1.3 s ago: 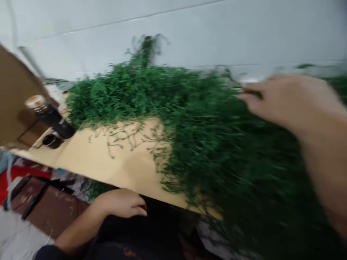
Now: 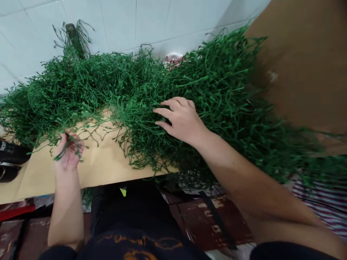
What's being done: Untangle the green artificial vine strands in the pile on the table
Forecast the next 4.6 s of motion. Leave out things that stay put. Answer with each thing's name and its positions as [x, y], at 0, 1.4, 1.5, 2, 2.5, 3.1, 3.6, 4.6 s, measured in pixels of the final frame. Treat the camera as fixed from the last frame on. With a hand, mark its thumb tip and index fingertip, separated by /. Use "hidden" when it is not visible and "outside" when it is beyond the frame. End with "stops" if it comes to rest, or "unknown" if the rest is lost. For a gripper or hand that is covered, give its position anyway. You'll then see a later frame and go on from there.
branched green artificial vine sprig: hidden [97, 129] [99, 127] [108, 126] [108, 128] [111, 121] [130, 105] [134, 110]
left hand: [64, 131]/[67, 131] [83, 130]/[82, 134] [82, 128]/[80, 130] [103, 125]/[103, 130] [113, 131]/[114, 137] [105, 135]/[113, 139] [128, 140]/[128, 142] [126, 119]/[122, 133]
right hand: [157, 121]/[153, 112] [103, 132]/[119, 137] [108, 125]/[118, 135] [126, 115]/[130, 112] [111, 135]/[111, 126] [127, 109]/[127, 109] [147, 90]/[144, 94] [132, 98]/[133, 102]

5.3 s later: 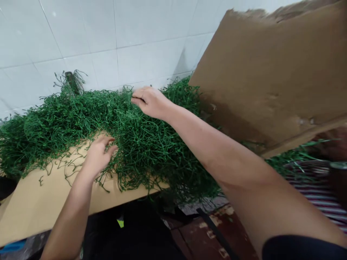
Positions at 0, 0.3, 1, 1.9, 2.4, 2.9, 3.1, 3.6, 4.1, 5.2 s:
branched green artificial vine sprig: [126, 101] [116, 107] [140, 89] [121, 91] [134, 86] [168, 72] [143, 78] [133, 81] hidden [127, 103]
left hand: [118, 144]/[116, 139] [119, 122]/[102, 102] [103, 131]/[102, 146] [123, 107]/[121, 100] [124, 117]/[123, 127] [117, 137]/[119, 146] [111, 129]/[109, 120] [122, 118]/[122, 128] [123, 134]/[121, 147] [121, 124]/[119, 130]
right hand: [131, 100]/[135, 107] [118, 112]/[123, 117] [148, 91]/[143, 95] [118, 95]/[124, 107] [132, 85]/[132, 93] [159, 64]/[157, 79] [141, 83]/[142, 93] [128, 83]/[129, 98] unknown

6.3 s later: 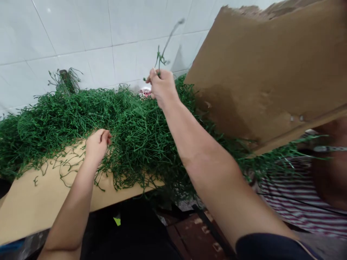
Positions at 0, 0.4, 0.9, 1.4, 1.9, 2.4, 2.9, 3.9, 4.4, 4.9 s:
branched green artificial vine sprig: [159, 61] [152, 34] [127, 100] [125, 110] [116, 122] [105, 128] [119, 115] [100, 121] [99, 129] [128, 111]
left hand: [109, 134]/[111, 139] [136, 118]/[120, 94] [124, 112]/[123, 117] [127, 125]/[124, 135] [116, 135]/[116, 145] [115, 140]/[116, 153] [121, 159]/[119, 175] [109, 128]/[108, 135] [107, 128]/[109, 134] [99, 135]/[96, 126]
right hand: [149, 67]/[145, 82] [140, 34]/[133, 60] [119, 104]/[129, 111] [125, 106]/[138, 116] [111, 128]/[127, 129] [104, 122]/[113, 128] [118, 109]/[125, 117] [109, 120]/[120, 125] [101, 129]/[112, 135] [115, 116]/[125, 127]

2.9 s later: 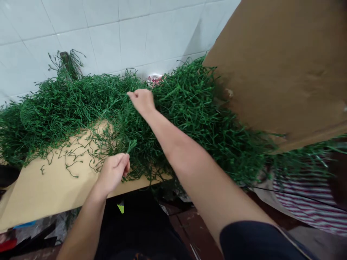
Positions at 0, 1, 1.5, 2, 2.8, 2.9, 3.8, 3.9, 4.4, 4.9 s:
branched green artificial vine sprig: [125, 101] [104, 108] [103, 116] [137, 95] [133, 103] [151, 73] [118, 108] [124, 99] [125, 89] [125, 108]
left hand: [126, 149]/[125, 165] [114, 115]/[113, 123] [112, 116]/[114, 122] [102, 123]/[99, 114] [121, 146]/[124, 154] [116, 146]/[121, 151] [125, 134]/[122, 144] [128, 147]/[128, 156] [114, 132]/[115, 126] [132, 132]/[133, 139]
right hand: [124, 94]/[131, 104] [114, 106]/[127, 112] [105, 116]/[118, 123] [122, 102]/[133, 114] [133, 91]/[135, 100] [143, 76]/[141, 91] [118, 102]/[126, 112] [130, 91]/[134, 101] [125, 91]/[131, 100] [122, 95]/[128, 106]

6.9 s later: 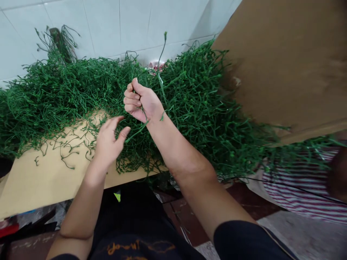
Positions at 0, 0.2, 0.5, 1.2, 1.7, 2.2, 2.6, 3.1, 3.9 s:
branched green artificial vine sprig: [155, 90] [155, 94] [167, 76] [125, 84] [119, 98] [125, 106] [118, 105] [120, 112] [53, 155]
left hand: [128, 129]/[125, 120] [135, 130]/[136, 141] [136, 146]/[130, 159] [102, 182]/[102, 186] [113, 158]/[115, 161] [125, 112]/[123, 118] [117, 111]/[117, 112] [118, 113]/[118, 114] [127, 142]/[131, 143]
right hand: [132, 69]/[132, 91] [133, 68]/[133, 90] [151, 61]/[148, 80] [131, 86]/[135, 96] [127, 99]/[138, 98] [120, 93]/[125, 114] [117, 96]/[124, 128] [113, 102]/[118, 130] [50, 165]/[62, 164]

